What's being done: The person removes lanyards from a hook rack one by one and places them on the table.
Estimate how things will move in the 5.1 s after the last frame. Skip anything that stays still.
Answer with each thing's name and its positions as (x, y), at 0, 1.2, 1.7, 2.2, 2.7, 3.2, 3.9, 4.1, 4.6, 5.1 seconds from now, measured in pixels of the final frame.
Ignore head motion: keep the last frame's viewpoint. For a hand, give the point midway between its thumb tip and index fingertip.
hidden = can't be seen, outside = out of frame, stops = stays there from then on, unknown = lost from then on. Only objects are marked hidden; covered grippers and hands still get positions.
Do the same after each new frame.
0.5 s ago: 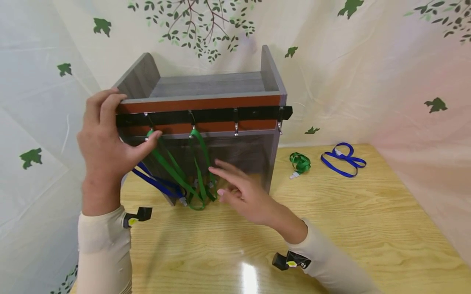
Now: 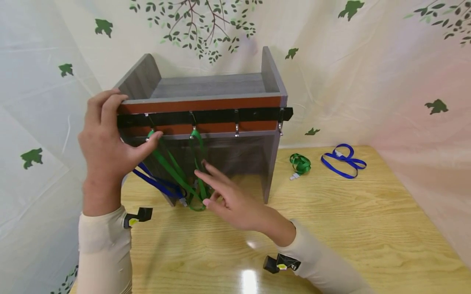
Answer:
green lanyard: (202, 167) (207, 175) (214, 174) (223, 170) (223, 180) (218, 190) (243, 183) (242, 182) (249, 181) (268, 181)
right hand: (200, 185) (207, 176) (216, 176) (223, 181) (225, 190) (224, 198) (245, 185) (248, 183) (260, 180) (277, 179)

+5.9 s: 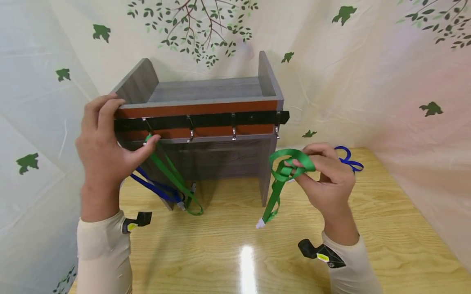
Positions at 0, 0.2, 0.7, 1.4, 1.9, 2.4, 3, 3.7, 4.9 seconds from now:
green lanyard: (283, 172) hidden hidden (345, 154) (354, 149) (349, 174) (324, 188) (319, 194) (315, 192)
right hand: (293, 167) (303, 160) (329, 144) (361, 137) (369, 134) (349, 157) (326, 189) (328, 195) (315, 193)

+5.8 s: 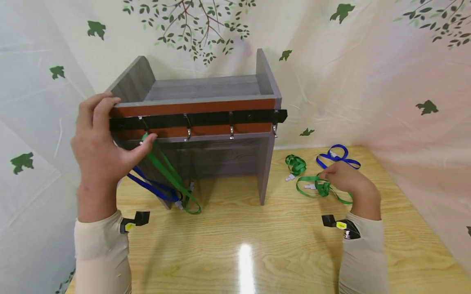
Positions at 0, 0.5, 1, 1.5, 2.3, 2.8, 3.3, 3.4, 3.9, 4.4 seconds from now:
left hand: (135, 115) (135, 115) (136, 115) (136, 116) (135, 114) (135, 114) (134, 114) (134, 114) (131, 112) (125, 110)
right hand: (321, 177) (315, 170) (303, 176) (290, 179) (268, 178) (263, 177) (243, 187) (239, 188) (224, 196) (200, 193)

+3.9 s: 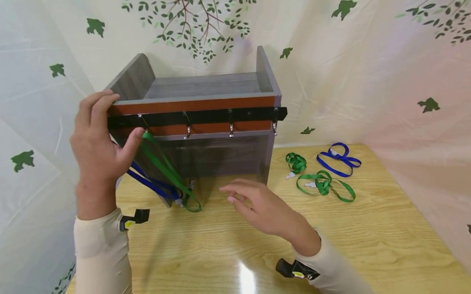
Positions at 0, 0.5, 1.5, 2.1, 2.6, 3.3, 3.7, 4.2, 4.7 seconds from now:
green lanyard: (169, 171) (169, 171) (158, 160) (177, 188) (188, 193) (198, 194) (200, 196) (200, 188) (237, 206)
left hand: (130, 110) (123, 109) (119, 107) (114, 100) (114, 100) (115, 102) (117, 102) stops
right hand: (224, 195) (200, 192) (170, 182) (176, 173) (190, 176) (202, 177) (204, 186) (211, 193) (227, 198)

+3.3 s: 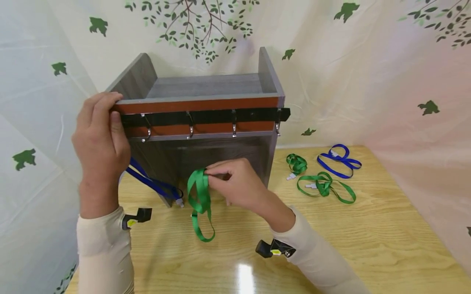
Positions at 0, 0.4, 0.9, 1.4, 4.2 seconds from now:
green lanyard: (200, 194) (202, 196) (204, 188) (241, 206) (384, 160)
right hand: (204, 177) (207, 186) (213, 193) (230, 198) (384, 157)

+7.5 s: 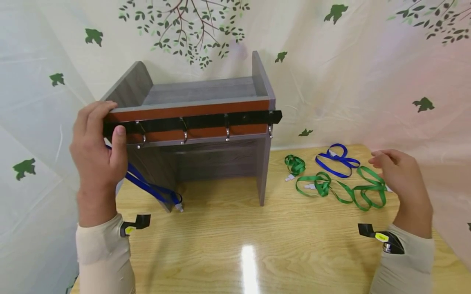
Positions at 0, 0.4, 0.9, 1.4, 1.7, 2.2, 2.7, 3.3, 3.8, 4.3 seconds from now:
right hand: (377, 153) (384, 148) (384, 146) (354, 154) (332, 165) (306, 180) (294, 186) (285, 192) (270, 204) (252, 215)

